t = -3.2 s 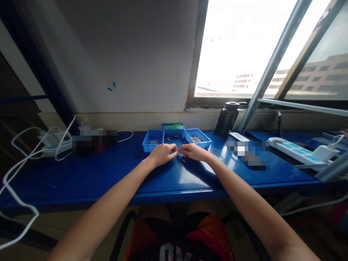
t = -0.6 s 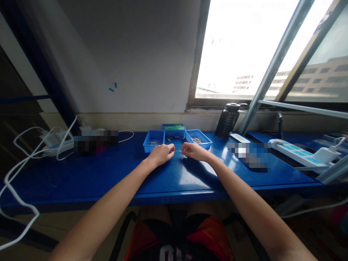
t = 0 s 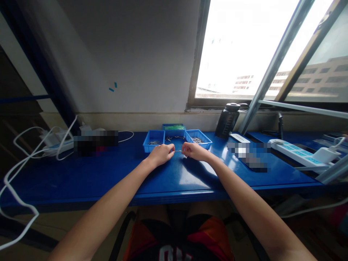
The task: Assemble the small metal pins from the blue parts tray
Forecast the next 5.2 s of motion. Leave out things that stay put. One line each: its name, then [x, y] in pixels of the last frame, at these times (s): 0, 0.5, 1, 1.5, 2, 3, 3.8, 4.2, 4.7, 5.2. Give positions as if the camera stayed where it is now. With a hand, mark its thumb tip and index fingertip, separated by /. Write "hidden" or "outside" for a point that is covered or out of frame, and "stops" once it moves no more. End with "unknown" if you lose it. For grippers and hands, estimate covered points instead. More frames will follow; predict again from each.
small metal pin: [178, 151] [179, 149] [179, 148] [180, 150] [178, 152] [178, 151] [178, 147] [197, 134] hidden hidden
right hand: [183, 153]/[183, 152] [183, 148]/[183, 153] [181, 149]/[181, 154] [180, 150]/[180, 156] [180, 153]/[179, 155] [182, 153]/[182, 153] [182, 146]/[184, 152] [197, 134]/[197, 137] [180, 146]/[179, 147] [173, 142]/[173, 143]

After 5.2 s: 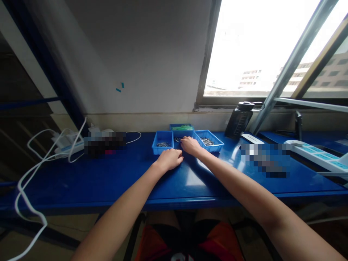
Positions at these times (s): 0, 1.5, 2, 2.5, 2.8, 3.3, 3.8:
left hand: [183, 158]/[180, 159] [184, 158]/[180, 159] [186, 157]/[184, 155] [187, 159]/[186, 160] [187, 152]/[186, 153] [189, 155]/[189, 155] [187, 157]/[185, 156]
right hand: [182, 143]/[182, 145] [188, 141]/[185, 142] [189, 151]/[187, 151] [191, 152]/[190, 152] [190, 156]/[190, 157] [189, 157]/[189, 160] [191, 154]/[190, 156]

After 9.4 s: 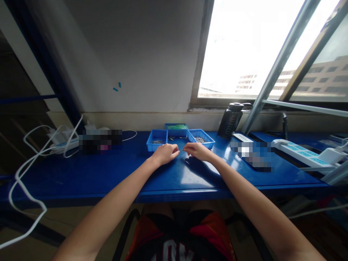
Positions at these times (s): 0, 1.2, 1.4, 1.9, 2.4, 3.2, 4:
left hand: [180, 152]/[178, 152] [181, 150]/[178, 151] [181, 151]/[179, 152] [182, 150]/[184, 150] [180, 152]/[179, 151] [178, 153]/[177, 153] [178, 149]/[176, 152]

